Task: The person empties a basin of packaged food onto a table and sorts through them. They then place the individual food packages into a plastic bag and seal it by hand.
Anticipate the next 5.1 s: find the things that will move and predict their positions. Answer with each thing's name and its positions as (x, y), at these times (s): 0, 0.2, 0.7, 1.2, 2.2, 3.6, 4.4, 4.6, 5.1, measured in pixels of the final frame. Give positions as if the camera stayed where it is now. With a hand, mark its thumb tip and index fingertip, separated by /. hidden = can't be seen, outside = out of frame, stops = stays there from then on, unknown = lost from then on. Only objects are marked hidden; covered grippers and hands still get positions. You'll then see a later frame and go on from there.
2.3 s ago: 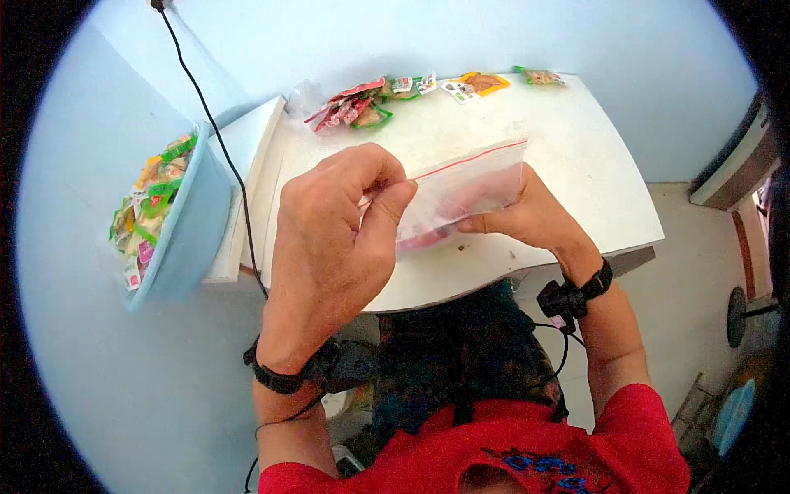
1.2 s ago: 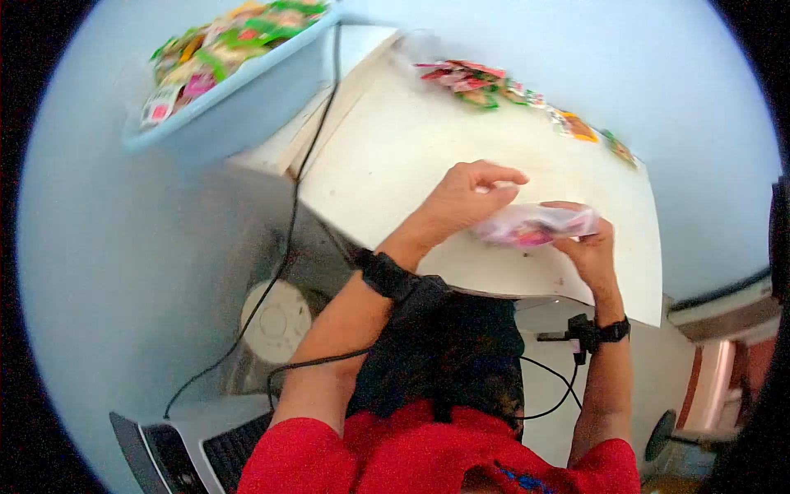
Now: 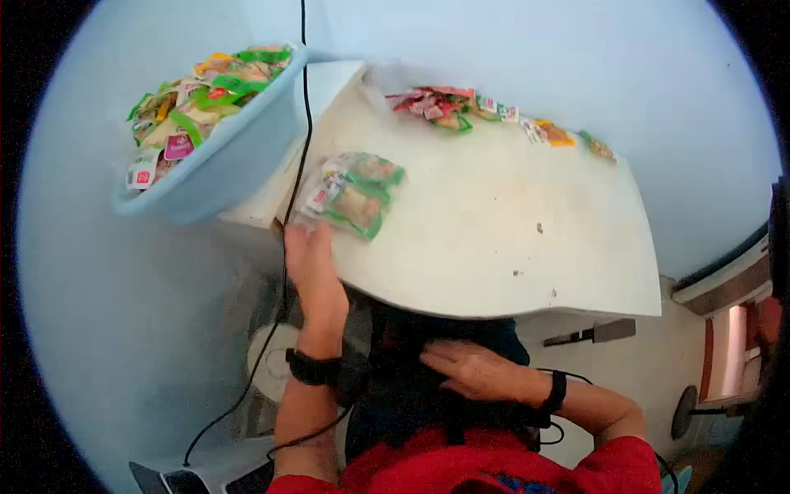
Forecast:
left hand: (321, 225)/(312, 212) (360, 313)/(352, 286) (393, 320)/(383, 295) (380, 340)/(374, 333) (427, 347)/(416, 319) (387, 336)/(368, 310) (191, 297)/(189, 273) (114, 222)/(119, 227) (115, 171)/(130, 161)
right hand: (444, 382)/(426, 357) (472, 343)/(472, 308) (478, 335)/(483, 306) (503, 349)/(498, 333) (588, 240)/(607, 223) (576, 247)/(589, 224) (564, 200)/(555, 190) (470, 103)/(451, 123) (279, 49)/(275, 66)

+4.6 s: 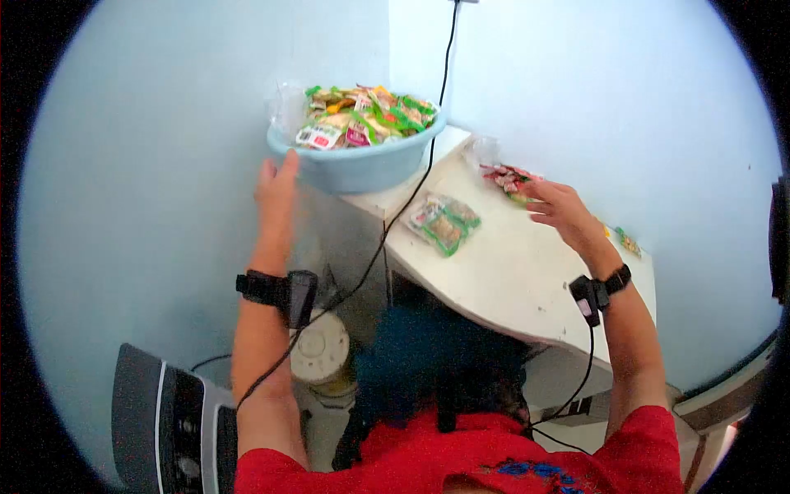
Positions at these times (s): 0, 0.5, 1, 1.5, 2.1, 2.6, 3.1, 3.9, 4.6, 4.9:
light blue plastic basin: (360, 146) (356, 148) (357, 136) (475, 202) (560, 198) (542, 154) (555, 163) (548, 159) (652, 179) (724, 263)
heap of assorted food packets: (364, 117) (361, 124) (361, 124) (485, 173) hidden hidden (476, 145) (465, 142) (519, 226) (519, 226)
left hand: (292, 153)/(276, 160) (278, 122)/(287, 124) (262, 138)/(254, 124) (370, 146)/(367, 130) (483, 163)/(501, 183) (474, 175)/(488, 193) (477, 174)/(492, 187) (457, 163)/(477, 168) (465, 190)/(462, 185) (457, 188)/(457, 188)
right hand: (536, 178)/(523, 189) (430, 106)/(420, 115) (435, 113)/(425, 108) (624, 175)/(599, 154) (643, 123)/(633, 148) (580, 83)/(577, 100) (604, 138)/(602, 148) (606, 151)/(606, 159) (631, 226)/(643, 211) (723, 288)/(733, 294)

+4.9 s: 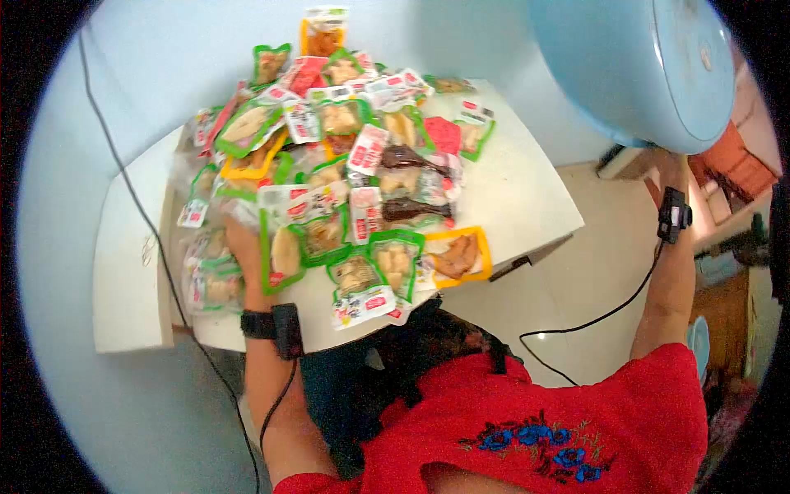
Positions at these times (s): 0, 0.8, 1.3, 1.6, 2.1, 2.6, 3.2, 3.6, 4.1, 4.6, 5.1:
light blue plastic basin: (632, 68) (572, 197) (566, 198) (575, 192) (586, 195) stops
heap of assorted food packets: (346, 173) (346, 173) (346, 173) (346, 173) (336, 168) (326, 152) (312, 126) (314, 138) (317, 127) (317, 127) (320, 116)
left hand: (242, 211)/(241, 207) (225, 238)/(229, 222) (236, 239)/(240, 231) (236, 220)/(240, 215) (226, 229)/(215, 228) (353, 271)/(336, 202) (352, 230)/(325, 172) (299, 263)/(261, 229) (288, 271)/(251, 247) (288, 272)/(260, 252) (177, 190)/(170, 178)
right hand: (659, 108)/(665, 103) (578, 231)/(579, 228) (544, 244)/(545, 227) (593, 223)/(603, 202) (450, 268)/(433, 204) (416, 192)/(384, 129) (414, 158)/(392, 104) (377, 187)/(356, 152) (277, 222)/(264, 196) (250, 204)/(245, 181) (314, 240)/(293, 217)

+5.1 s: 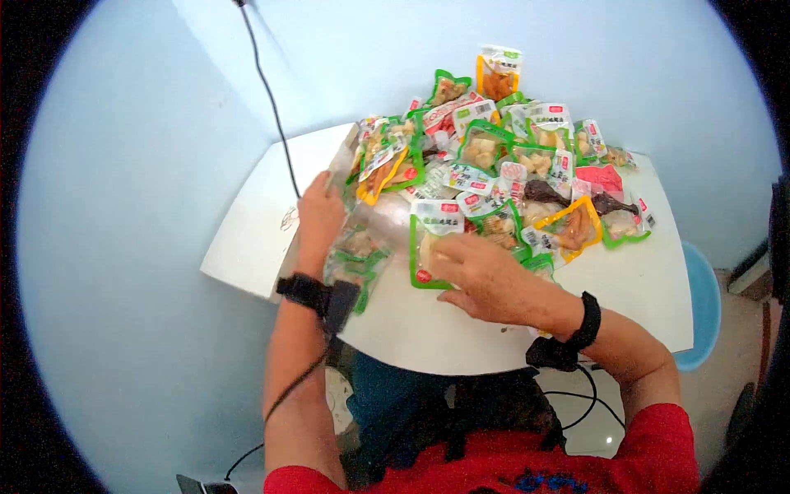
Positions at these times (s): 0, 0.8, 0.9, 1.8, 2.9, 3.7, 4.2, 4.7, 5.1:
thin clear zip bag: (342, 161) (353, 147) (337, 154) (441, 239) (467, 297) (484, 308) (470, 299) (419, 321) (405, 243)
left hand: (331, 189)/(327, 174) (342, 164)/(338, 167) (323, 151)/(318, 153) (379, 296)/(377, 281) (384, 365)/(377, 357) (445, 382)/(442, 376) (398, 373)/(402, 374) (345, 367)/(347, 361) (348, 311)/(356, 290)
right hand: (445, 296)/(434, 270) (470, 266)/(473, 260) (471, 262)/(472, 257) (486, 222)/(471, 225) (481, 267)/(467, 257) (470, 275)/(475, 264) (486, 273)/(468, 256) (449, 281)/(446, 274) (440, 234)/(433, 235)

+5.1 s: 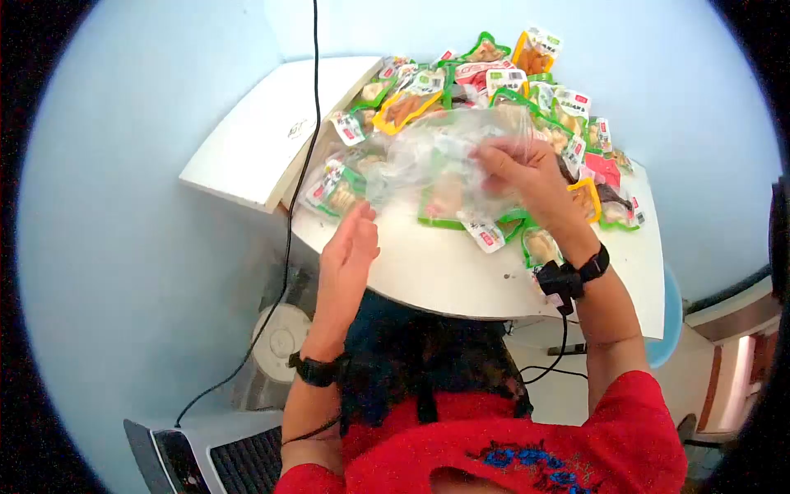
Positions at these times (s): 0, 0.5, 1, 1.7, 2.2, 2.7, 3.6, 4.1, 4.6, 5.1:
thin clear zip bag: (442, 158) (470, 180) (433, 203) (436, 213) (422, 195) (412, 215) (416, 222) (399, 223) (376, 240) (381, 254)
left hand: (362, 223)/(367, 209) (400, 199)/(404, 197) (335, 207)/(338, 209) (348, 212)/(358, 216) (342, 211)/(349, 215) (327, 233)/(321, 234) (455, 238)/(451, 244) (443, 235)/(440, 238) (449, 255)/(441, 259) (447, 252)/(439, 252)
right hand: (484, 153)/(472, 157) (502, 174)/(489, 172) (488, 190)/(486, 197) (485, 191)/(487, 199) (487, 169)/(489, 190) (475, 193)/(484, 206) (468, 188)/(465, 213) (470, 238)/(465, 224) (484, 197)/(484, 205) (556, 210)/(562, 201)

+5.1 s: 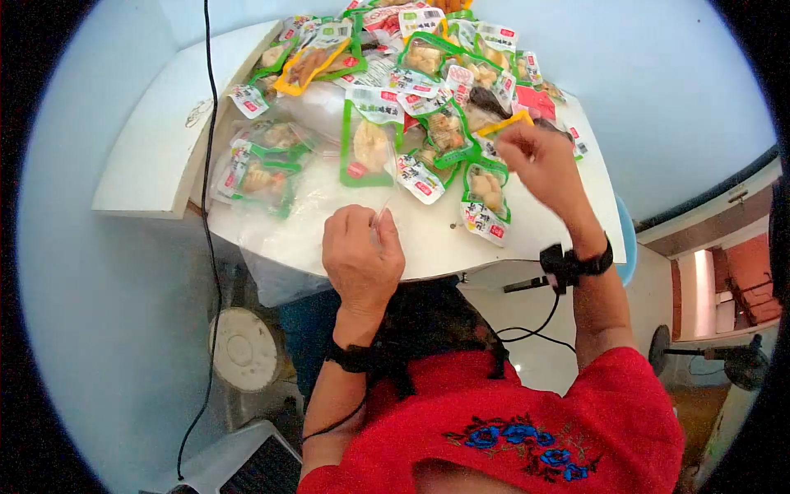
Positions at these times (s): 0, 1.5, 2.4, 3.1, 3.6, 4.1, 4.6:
thin clear zip bag: (309, 235) (320, 240) (330, 235) (351, 235) (349, 228) (350, 225) (352, 238)
green-edged packet of pale food pieces: (486, 198) (482, 207) (443, 229) (371, 217) (361, 219) (340, 233) (338, 235)
left hand: (381, 215)/(373, 217) (390, 226)/(383, 216) (417, 227)/(412, 220) (459, 239)/(461, 231) (454, 234)/(457, 226) (450, 228)/(453, 217) (454, 227)/(450, 211)
right hand: (497, 149)/(501, 139) (500, 231)/(513, 185) (456, 236)/(451, 212) (425, 237)/(410, 217) (417, 233)/(414, 212) (422, 239)/(412, 232) (442, 240)/(429, 238)

